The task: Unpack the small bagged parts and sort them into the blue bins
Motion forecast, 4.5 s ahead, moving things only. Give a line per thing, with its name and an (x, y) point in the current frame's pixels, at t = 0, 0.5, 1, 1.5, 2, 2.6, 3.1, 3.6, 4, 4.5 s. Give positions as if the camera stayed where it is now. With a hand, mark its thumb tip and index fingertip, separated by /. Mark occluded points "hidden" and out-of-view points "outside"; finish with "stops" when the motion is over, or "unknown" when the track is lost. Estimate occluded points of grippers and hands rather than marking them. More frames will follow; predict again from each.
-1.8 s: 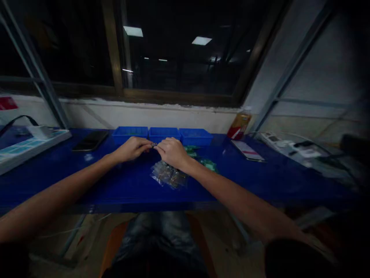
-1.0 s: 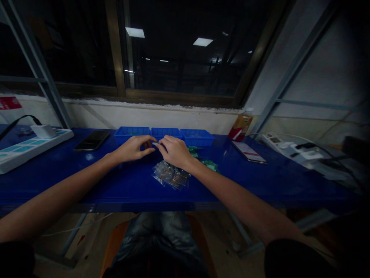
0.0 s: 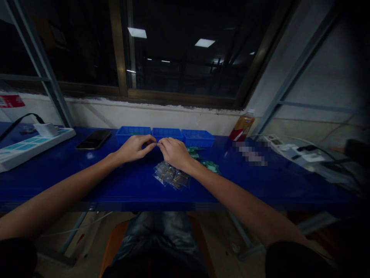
small clear bag of metal parts: (157, 144) (158, 143) (157, 143) (158, 142) (158, 143) (156, 143) (183, 129) (185, 132) (185, 132) hidden
left hand: (155, 146)/(156, 144) (154, 145)/(154, 145) (155, 145)/(156, 143) (154, 144)/(155, 144) (156, 147)/(156, 142) (154, 143)/(151, 148) (156, 152)/(159, 150) (159, 157)/(161, 158) (160, 161)/(167, 158) (161, 156)/(169, 146)
right hand: (159, 145)/(160, 145) (158, 147)/(157, 137) (160, 144)/(160, 144) (158, 147)/(158, 139) (160, 143)/(160, 144) (158, 147)/(157, 143) (185, 128)/(185, 132) (186, 131)/(187, 133) (184, 132)/(186, 133) (183, 131)/(186, 130)

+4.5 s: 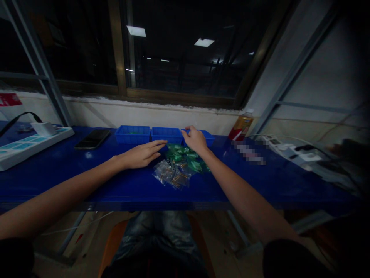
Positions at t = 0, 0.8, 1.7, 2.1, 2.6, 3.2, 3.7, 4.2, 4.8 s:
small bag of green parts: hidden (162, 133) (158, 142) (158, 144) (159, 144) (159, 144) (156, 145) (159, 141) (154, 137)
left hand: (160, 155)/(168, 146) (154, 138)/(159, 132) (154, 142)/(150, 147) (155, 142)/(154, 142) (156, 141)/(153, 140) (155, 140)/(152, 141) (153, 138)/(150, 143) (151, 134)/(144, 143) (154, 138)/(154, 139)
right hand: (183, 130)/(185, 129) (164, 136)/(166, 139) (162, 142)/(162, 142) (162, 143)/(163, 144) (156, 152)/(157, 137) (161, 148)/(157, 136) (161, 149)/(155, 142) (164, 144)/(162, 141) (162, 148)/(157, 136)

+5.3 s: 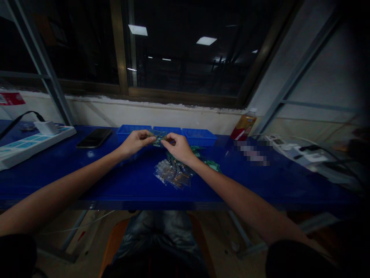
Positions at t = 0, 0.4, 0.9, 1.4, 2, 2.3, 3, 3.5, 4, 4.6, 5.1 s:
small bag of green parts: (160, 139) (159, 138) (159, 139) (156, 134) (160, 138) (163, 136) (161, 136) (161, 139) (155, 133) (161, 139) (161, 138)
left hand: (156, 139)/(154, 140) (154, 137)/(151, 138) (149, 129)/(149, 147) (152, 134)/(149, 135) (152, 139)/(156, 141) (155, 141)/(157, 139) (153, 143)/(158, 142) (155, 136)/(159, 145) (153, 135)/(150, 136) (153, 143)/(157, 143) (153, 131)/(156, 140)
right hand: (162, 141)/(164, 143) (164, 140)/(164, 141) (166, 140)/(165, 141) (166, 139)/(163, 138) (164, 134)/(162, 139) (166, 136)/(165, 135) (163, 136)/(162, 140) (165, 140)/(159, 139) (163, 143)/(160, 137) (161, 135)/(157, 144) (168, 141)/(155, 134)

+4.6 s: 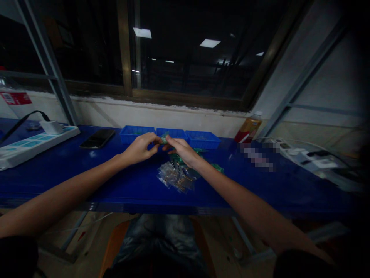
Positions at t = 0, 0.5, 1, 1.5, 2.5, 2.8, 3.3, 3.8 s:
left hand: (157, 145)/(161, 145) (157, 133)/(159, 142) (159, 140)/(160, 138) (163, 142)/(163, 139) (158, 140)/(159, 138) (161, 149)/(165, 146) (157, 134)/(158, 143) (162, 150)/(166, 146)
right hand: (165, 137)/(160, 146) (171, 143)/(159, 136) (163, 145)/(162, 135) (167, 144)/(164, 132) (163, 140)/(163, 144) (167, 140)/(166, 145) (167, 143)/(161, 143) (166, 139)/(166, 146)

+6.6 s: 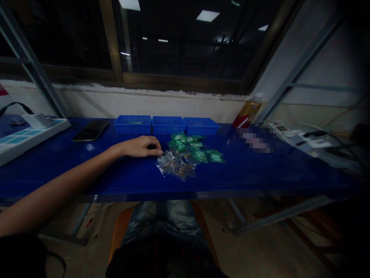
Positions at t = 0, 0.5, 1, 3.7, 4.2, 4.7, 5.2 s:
clear bag of silver metal parts: (166, 161) (166, 160) (157, 127) (160, 142) (159, 139) (161, 132) (158, 129)
left hand: (162, 153)/(160, 152) (161, 157)/(162, 155) (155, 129)/(152, 130) (157, 139)/(159, 136) (156, 136)/(158, 134) (155, 132)/(155, 130) (153, 128)/(155, 128)

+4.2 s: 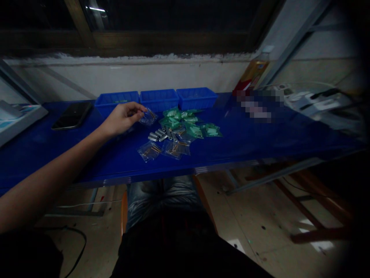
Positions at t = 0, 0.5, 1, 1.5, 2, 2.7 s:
clear bag of silver metal parts: (148, 117) (149, 110) (145, 106) (142, 106) (151, 104) (144, 106)
left hand: (144, 115)/(146, 112) (142, 109)/(141, 108) (139, 106)/(142, 105) (139, 107)/(138, 104) (144, 109)/(149, 110) (140, 103)/(139, 105)

